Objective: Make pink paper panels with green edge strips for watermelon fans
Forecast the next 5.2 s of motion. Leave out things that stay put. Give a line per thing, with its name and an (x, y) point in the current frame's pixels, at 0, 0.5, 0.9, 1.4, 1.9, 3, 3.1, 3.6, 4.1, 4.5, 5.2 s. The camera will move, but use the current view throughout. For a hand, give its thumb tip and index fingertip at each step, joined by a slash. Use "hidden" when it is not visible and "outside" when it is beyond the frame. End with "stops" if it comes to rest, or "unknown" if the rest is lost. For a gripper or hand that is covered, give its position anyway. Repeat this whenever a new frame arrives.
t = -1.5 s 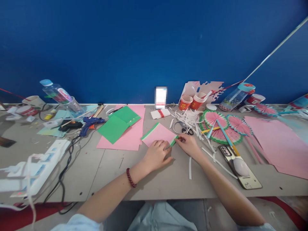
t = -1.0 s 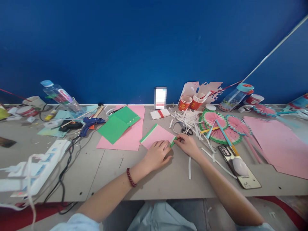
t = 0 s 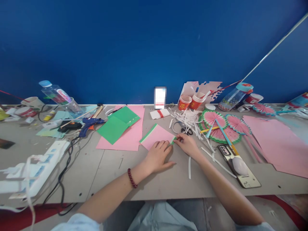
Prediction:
green paper sheet: (113, 130) (113, 130) (113, 130) (113, 130) (113, 130) (113, 130) (113, 130) (113, 130) (113, 128) (114, 128) (160, 140)
left hand: (175, 164)/(173, 147) (176, 163)/(174, 145) (176, 164)/(174, 145) (176, 164)/(174, 145) (175, 163)/(174, 145) (166, 177)/(164, 162) (165, 176)/(165, 162) (176, 165)/(174, 149) (131, 127)/(127, 118) (127, 126)/(129, 126) (167, 151)/(171, 143)
right hand: (175, 140)/(176, 141) (175, 140)/(176, 141) (175, 140)/(176, 141) (178, 137)/(177, 138) (176, 135)/(178, 137) (174, 139)/(177, 140) (175, 138)/(176, 139) (178, 135)/(176, 137) (178, 136)/(176, 138) (177, 136)/(175, 139) (170, 141)/(170, 139)

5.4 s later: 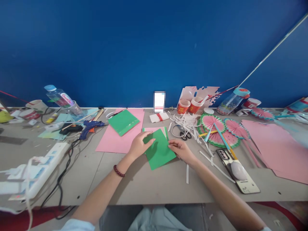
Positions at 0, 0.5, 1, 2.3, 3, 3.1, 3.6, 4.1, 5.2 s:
green paper sheet: (158, 149) (152, 149) (132, 131) (132, 128) (149, 143) (150, 143) (148, 140) stops
black-handled scissors: (183, 132) (183, 132) (184, 132) (193, 131) (202, 138) (208, 137) (180, 135) (174, 144) (172, 147)
left hand: (154, 139)/(153, 132) (148, 136)/(148, 133) (134, 127)/(134, 124) (138, 131)/(137, 131) (141, 131)/(141, 127) (142, 132)/(141, 128) (140, 130)/(138, 125) (137, 128)/(135, 125) (138, 128)/(136, 125)
right hand: (168, 146)/(168, 144) (185, 139)/(182, 137) (186, 137)/(186, 132) (200, 133)/(193, 131) (208, 142)/(208, 141) (210, 140)/(214, 140) (179, 141)/(177, 147) (174, 148)/(175, 152) (171, 151)/(175, 155)

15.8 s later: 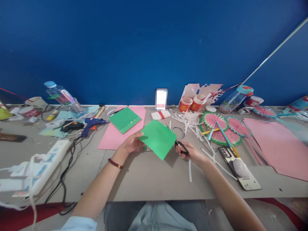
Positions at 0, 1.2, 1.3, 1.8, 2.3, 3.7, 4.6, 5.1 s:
left hand: (144, 133)/(149, 131) (152, 133)/(149, 129) (152, 133)/(149, 129) (151, 133)/(149, 130) (151, 133)/(150, 130) (151, 133)/(149, 130) (152, 134)/(150, 130) (154, 135)/(152, 132)

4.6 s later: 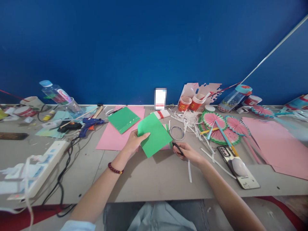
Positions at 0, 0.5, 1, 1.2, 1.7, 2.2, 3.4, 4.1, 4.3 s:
green paper sheet: (154, 135) (155, 136) (156, 137) (157, 138) (157, 138) (157, 138) (159, 141) stops
left hand: (151, 134)/(149, 130) (153, 134)/(151, 132) (154, 135)/(151, 133) (154, 136)/(152, 134) (153, 137)/(152, 134) (153, 137)/(152, 134) (156, 139)/(155, 137) stops

